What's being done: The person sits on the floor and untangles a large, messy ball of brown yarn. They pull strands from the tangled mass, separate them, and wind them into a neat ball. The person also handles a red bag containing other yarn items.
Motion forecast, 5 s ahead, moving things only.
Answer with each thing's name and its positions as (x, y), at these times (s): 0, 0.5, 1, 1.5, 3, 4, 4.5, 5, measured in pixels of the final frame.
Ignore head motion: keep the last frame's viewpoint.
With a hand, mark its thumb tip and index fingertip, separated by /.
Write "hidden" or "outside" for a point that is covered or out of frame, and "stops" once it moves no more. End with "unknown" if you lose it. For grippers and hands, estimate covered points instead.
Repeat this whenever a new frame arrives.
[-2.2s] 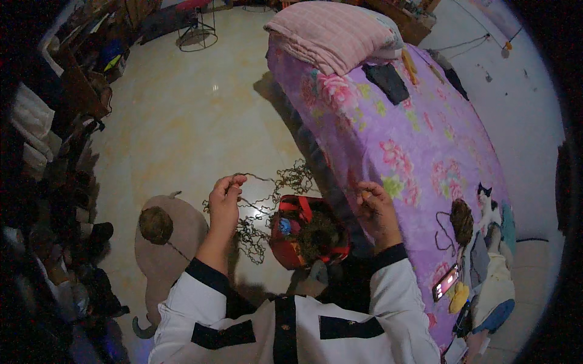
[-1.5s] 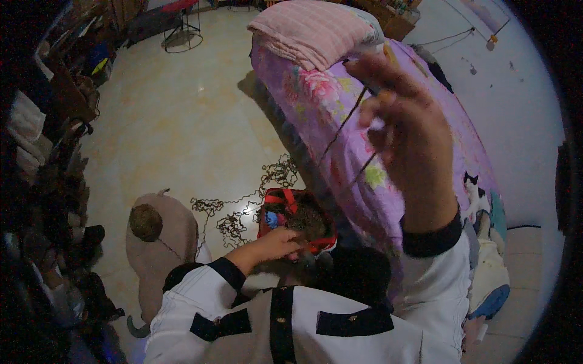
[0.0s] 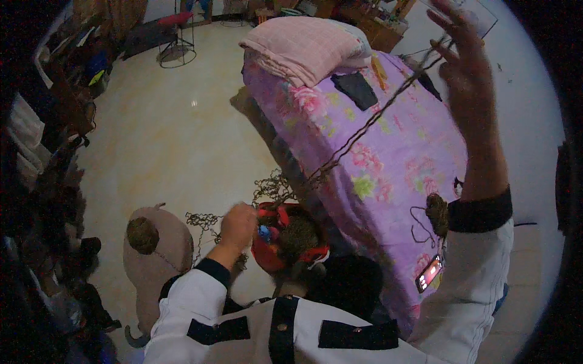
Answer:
loose crinkled brown yarn strand: (351, 146) (309, 151) (324, 150) (261, 201) (310, 178) (345, 164) (296, 222) (222, 230)
left hand: (254, 218)/(252, 216) (297, 213)/(296, 197) (223, 199)/(224, 210) (248, 207)/(255, 208) (228, 195)/(226, 208) (315, 274)/(319, 267) (278, 255)/(282, 244) (133, 230)/(113, 234)
right hand: (441, 57)/(433, 4) (338, 100)/(337, 82) (410, 102)/(403, 112) (277, 206)/(274, 182) (402, 149)/(398, 156) (409, 111)/(401, 112) (351, 188)/(355, 189) (298, 239)/(295, 225)

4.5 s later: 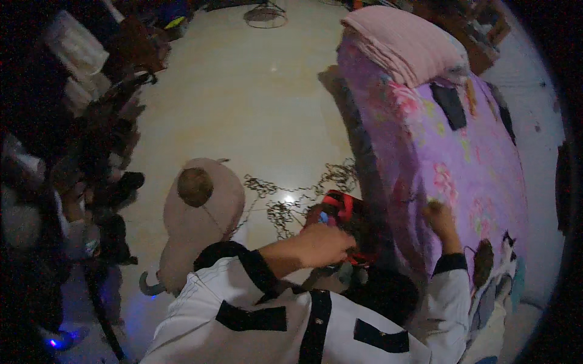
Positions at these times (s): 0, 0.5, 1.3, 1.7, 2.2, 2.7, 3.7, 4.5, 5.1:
olive-brown yarn ball: (195, 187) (199, 186) (352, 221) (328, 207) (343, 234) (321, 190) (335, 224) (342, 238) (325, 199)
loose crinkled brown yarn strand: (364, 223) (289, 206) (368, 180) (348, 220) (349, 201) (351, 204) (336, 183) (330, 190) (349, 173)
left hand: (341, 254)/(348, 243) (193, 177)/(168, 174) (347, 255)/(348, 180) (320, 208)/(324, 185) (342, 238)/(339, 210) (310, 181)/(317, 180) (332, 222)/(333, 196) (339, 240)/(348, 201) (331, 216)/(314, 176)
right hand: (427, 210)/(429, 212) (360, 241)/(362, 227) (352, 220)/(333, 200) (360, 241)/(357, 248) (361, 209)/(358, 215) (384, 194)/(381, 200) (346, 236)/(345, 198) (348, 197)/(346, 205) (331, 218)/(337, 189)

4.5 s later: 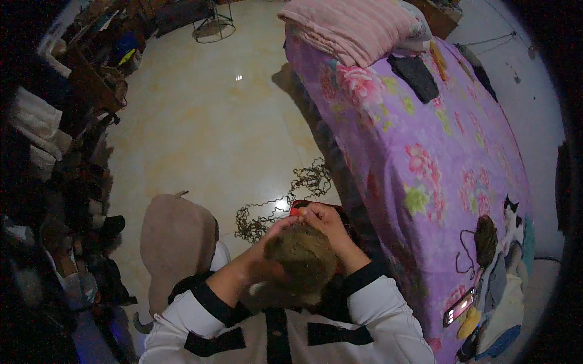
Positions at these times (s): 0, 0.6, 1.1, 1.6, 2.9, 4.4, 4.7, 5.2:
olive-brown yarn ball: (301, 259) (277, 217) (273, 224) (299, 279) (290, 267) (291, 270) (280, 239) (276, 221)
loose crinkled brown yarn strand: (290, 202) (306, 179) (305, 180) (295, 237) (283, 216) (283, 219) (310, 182) (308, 180)
left hand: (286, 269)/(299, 218) (279, 240)/(257, 197) (265, 236)/(256, 198) (285, 296)/(300, 250) (274, 283)/(290, 233) (275, 285)/(291, 243) (267, 251)/(276, 207) (284, 247)/(257, 202)
right hand: (303, 211)/(304, 219) (285, 239)/(292, 202) (290, 229)/(290, 212) (300, 235)/(303, 233) (292, 226)/(297, 228) (299, 241)/(304, 241) (288, 225)/(282, 218) (299, 222)/(282, 217)

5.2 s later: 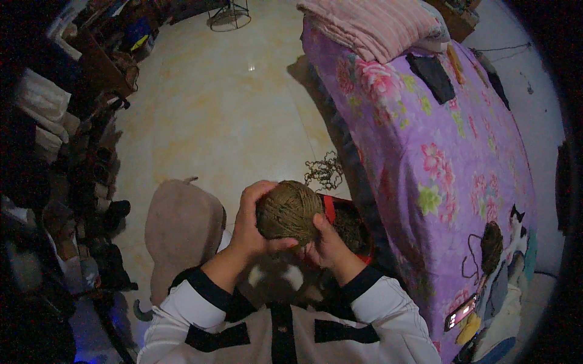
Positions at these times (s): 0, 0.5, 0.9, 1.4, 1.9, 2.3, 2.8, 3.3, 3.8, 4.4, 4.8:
olive-brown yarn ball: (290, 212) (290, 221) (291, 215) (291, 212) (272, 215) (298, 254) (284, 218) (274, 206) (266, 197) (267, 194) (299, 223)
loose crinkled brown yarn strand: (322, 173) (322, 173) (322, 173) (322, 173) (314, 195) (302, 198) (326, 179) (281, 247) (274, 247) (274, 238) (330, 174)
left hand: (297, 239)/(273, 190) (293, 235)/(267, 226) (274, 209)/(252, 186) (297, 236)/(275, 178) (258, 221)/(268, 191) (290, 258)/(299, 222) (285, 225)/(274, 196) (273, 215)/(265, 183) (264, 206)/(254, 182) (261, 200)/(246, 178) (283, 219)/(286, 196)
right hand: (313, 214)/(295, 208) (311, 216)/(287, 214) (305, 215)/(300, 201) (295, 222)/(305, 196) (310, 215)/(310, 210) (308, 217)/(313, 219) (300, 258)/(296, 251) (293, 257)/(291, 249) (287, 257)/(285, 252) (286, 252)/(287, 247) (311, 192)/(310, 196)

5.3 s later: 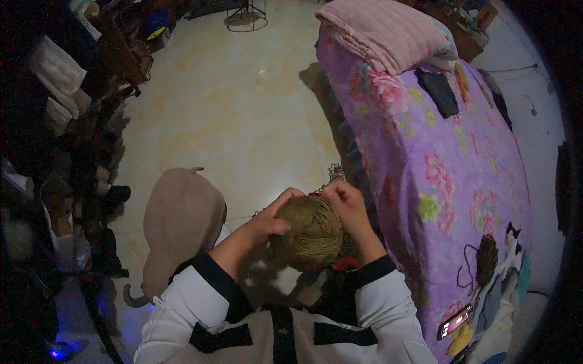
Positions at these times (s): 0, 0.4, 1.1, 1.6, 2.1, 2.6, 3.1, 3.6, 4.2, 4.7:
olive-brown yarn ball: (307, 232) (269, 185) (287, 211) (274, 184) (305, 226) (300, 227) (270, 188) (295, 216) (310, 240) (292, 214)
loose crinkled brown yarn strand: (323, 187) (272, 232) (307, 228) (275, 231) (295, 212) (315, 192) (271, 231) (269, 224) (267, 216) (315, 216)
left hand: (294, 225)/(304, 197) (262, 187)/(253, 162) (284, 217)/(277, 186) (265, 189)/(258, 165) (286, 221)/(301, 197) (282, 230)/(294, 197) (256, 192)/(254, 172) (272, 212)/(285, 193) (295, 247)/(309, 206) (285, 224)/(282, 190)
right hand: (320, 195)/(321, 197) (288, 246)/(286, 243) (310, 216)/(311, 218) (280, 246)/(281, 243) (314, 193)/(313, 202) (320, 188)/(319, 197) (278, 245)/(276, 242) (305, 203)/(300, 204) (321, 190)/(320, 200) (319, 205)/(321, 213)

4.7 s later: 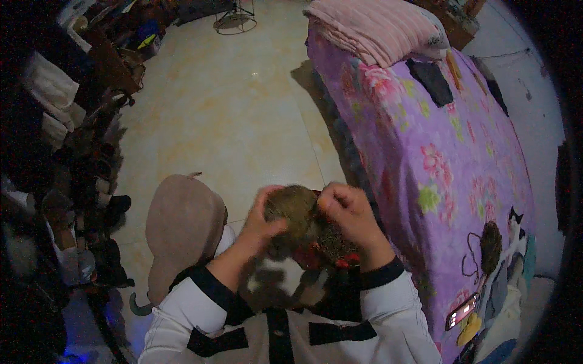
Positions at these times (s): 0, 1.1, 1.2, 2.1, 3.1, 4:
olive-brown yarn ball: (291, 213) (273, 189) (278, 199) (310, 243) (287, 209) (295, 202)
loose crinkled brown yarn strand: (314, 214) (286, 230) (301, 229) (313, 202) (312, 227) hidden
left hand: (284, 223)/(280, 189) (265, 198)/(251, 172) (271, 204)/(259, 176) (296, 248)/(300, 204) (280, 221)/(274, 184) (270, 202)/(272, 172)
right hand: (318, 203)/(320, 210) (293, 237)/(296, 234) (310, 223)/(312, 225) (313, 194)/(314, 199) (318, 219)/(319, 225) (297, 223)/(310, 174)

